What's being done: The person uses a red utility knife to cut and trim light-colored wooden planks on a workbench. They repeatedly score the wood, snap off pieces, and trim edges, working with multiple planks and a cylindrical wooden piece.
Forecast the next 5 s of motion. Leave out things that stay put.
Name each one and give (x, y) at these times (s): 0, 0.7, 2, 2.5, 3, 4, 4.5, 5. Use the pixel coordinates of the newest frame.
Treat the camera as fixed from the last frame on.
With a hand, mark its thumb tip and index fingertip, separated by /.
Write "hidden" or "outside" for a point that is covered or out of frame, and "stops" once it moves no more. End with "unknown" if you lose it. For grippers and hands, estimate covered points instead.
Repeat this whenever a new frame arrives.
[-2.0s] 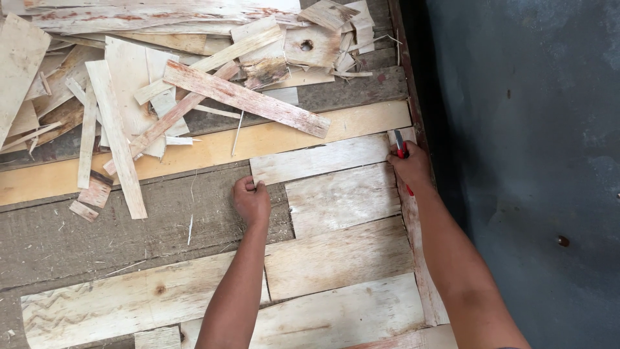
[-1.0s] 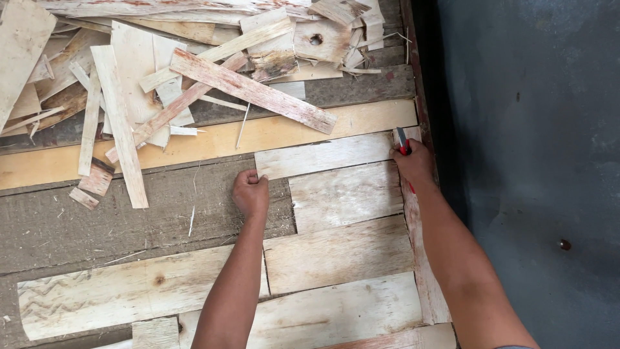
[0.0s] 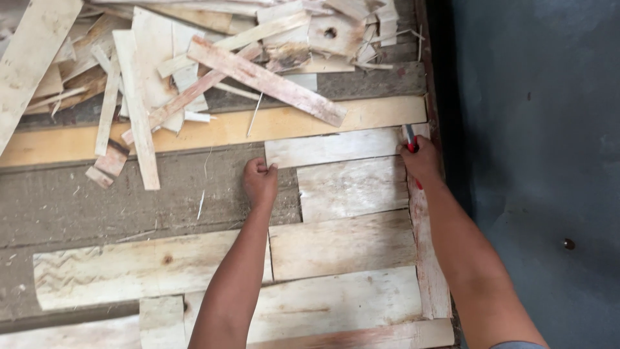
red utility knife: (413, 145) (417, 203) (417, 203) (369, 264) (334, 287) (243, 320) (242, 324) (228, 322)
left hand: (271, 165)/(260, 161) (302, 205)/(295, 197) (303, 205)/(299, 197) (286, 282)/(272, 252) (276, 303)/(267, 269) (186, 338)/(167, 306) (186, 343)/(165, 314) (141, 348)/(119, 321)
right hand: (401, 149)/(404, 146) (407, 201)/(410, 198) (402, 205)/(409, 200) (367, 269)/(370, 259) (335, 294)/(329, 269) (246, 324)/(239, 300) (244, 327)/(238, 302) (223, 325)/(224, 303)

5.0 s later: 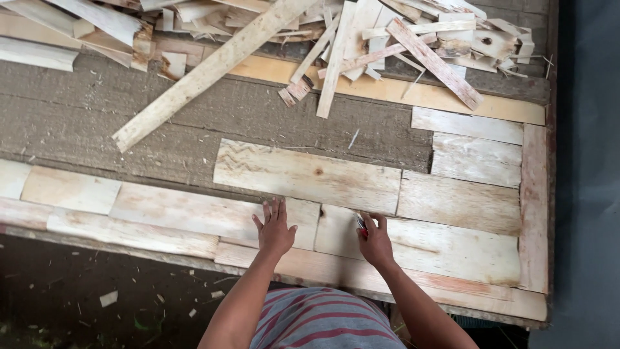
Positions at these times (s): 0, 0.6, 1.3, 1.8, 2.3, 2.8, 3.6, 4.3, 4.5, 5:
red utility knife: (363, 230) (260, 197) (211, 116) (221, 104) (275, 80) (275, 116) (275, 172) (275, 201) (300, 208) (287, 203)
long speckled veneer strip: (221, 62) (221, 62) (221, 62) (230, 41) (276, 7) outside (169, 58) stops
thin pale veneer strip: (336, 59) (336, 59) (336, 59) (336, 59) (336, 59) (341, 57) (249, 144) (224, 187) stops
left hand: (296, 225)/(282, 201) (200, 175)/(191, 150) (185, 109)/(169, 74) (187, 97)/(184, 74) (245, 63)/(241, 37) (270, 39)/(268, 3) (206, 146)/(202, 144) (173, 175)/(171, 169) (173, 179)/(169, 172) (176, 180)/(174, 173)
right hand: (358, 231)/(363, 214) (254, 197)/(260, 182) (199, 112)/(207, 102) (209, 98)/(216, 90) (273, 58)/(281, 57) (316, 81)/(341, 69) (269, 173)/(268, 166) (262, 203)/(259, 187) (293, 203)/(299, 199) (277, 199)/(280, 192)

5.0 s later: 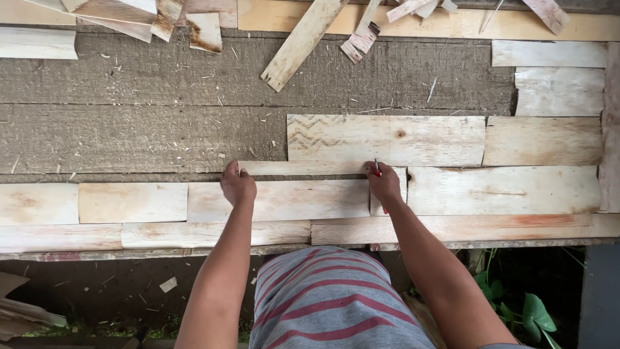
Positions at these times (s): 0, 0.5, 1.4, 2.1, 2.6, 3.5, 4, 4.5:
left hand: (243, 171)/(238, 163) (242, 170)/(239, 165) (242, 174)/(240, 169) (257, 181)/(241, 168) (284, 197)/(244, 169) stops
right hand: (367, 173)/(365, 165) (371, 174)/(370, 168) (373, 177)/(369, 168) (361, 182)/(370, 170) stops

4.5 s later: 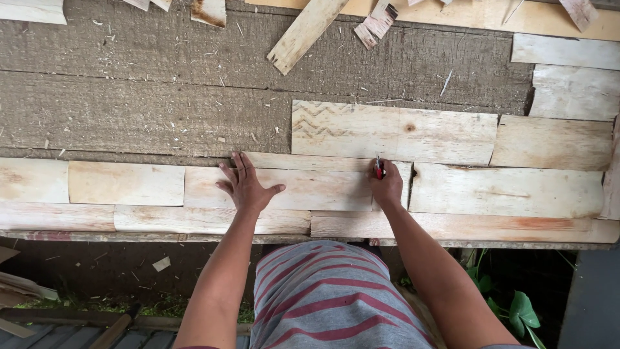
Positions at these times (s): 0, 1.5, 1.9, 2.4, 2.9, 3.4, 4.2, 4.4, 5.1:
red utility knife: (379, 172) (357, 199) (355, 196) (355, 195) (363, 202) (382, 179) (379, 172) (378, 172) (375, 167)
left hand: (284, 186)/(242, 154) (314, 213)/(298, 173) (315, 210)/(300, 172) (320, 221)/(300, 188) (330, 230)/(302, 209) stops
right hand: (363, 177)/(375, 164) (340, 217)/(351, 190) (342, 215)/(352, 191) (343, 215)/(353, 188) (358, 217)/(353, 191) (374, 182)/(372, 167) (372, 179)/(373, 168) (373, 177)/(373, 169) (373, 173)/(373, 170)

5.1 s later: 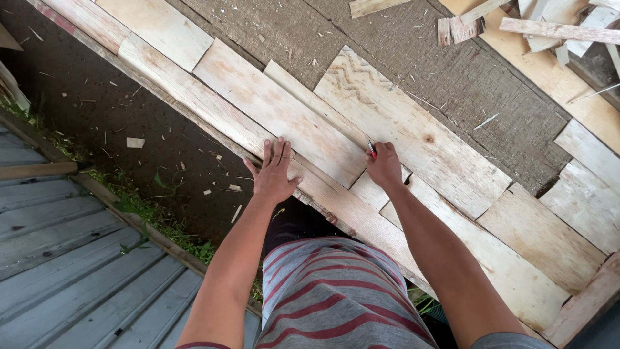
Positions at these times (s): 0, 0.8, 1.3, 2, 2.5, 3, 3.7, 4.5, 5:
red utility knife: (373, 154) (359, 154) hidden hidden hidden hidden hidden hidden (311, 162)
right hand: (368, 159)/(370, 156) (353, 162)/(360, 154) (313, 169)/(319, 166) (312, 168)/(313, 167) (319, 171)/(318, 169) (330, 179)/(329, 176) (342, 187)/(342, 184) (357, 200)/(356, 195) (321, 171)/(323, 170)

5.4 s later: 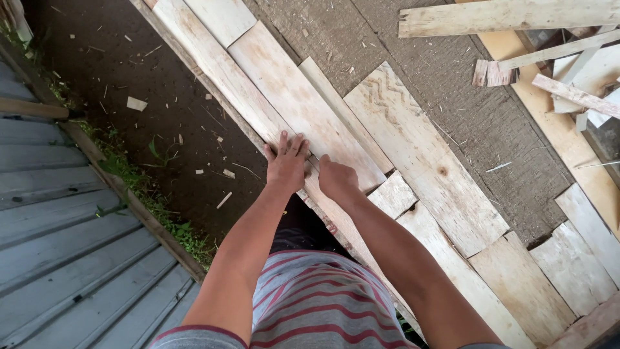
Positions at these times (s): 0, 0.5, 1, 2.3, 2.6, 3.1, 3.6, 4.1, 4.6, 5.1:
red utility knife: (317, 163) (317, 162) (318, 162) (355, 198) (382, 184) (382, 171) (362, 186) stops
left hand: (309, 174)/(306, 142) (308, 175)/(306, 142) (308, 175)/(306, 142) (309, 174)/(308, 142) (309, 175)/(305, 137) (318, 174)/(323, 164) (330, 173)/(328, 172) (331, 170)/(330, 171) (329, 174)/(330, 172) (300, 153)/(310, 147)
right hand: (326, 172)/(326, 170) (323, 173)/(325, 172) (326, 172)/(327, 174) (356, 207)/(361, 206) (375, 178)/(384, 171) (372, 173)/(385, 161) (354, 187)/(363, 180) stops

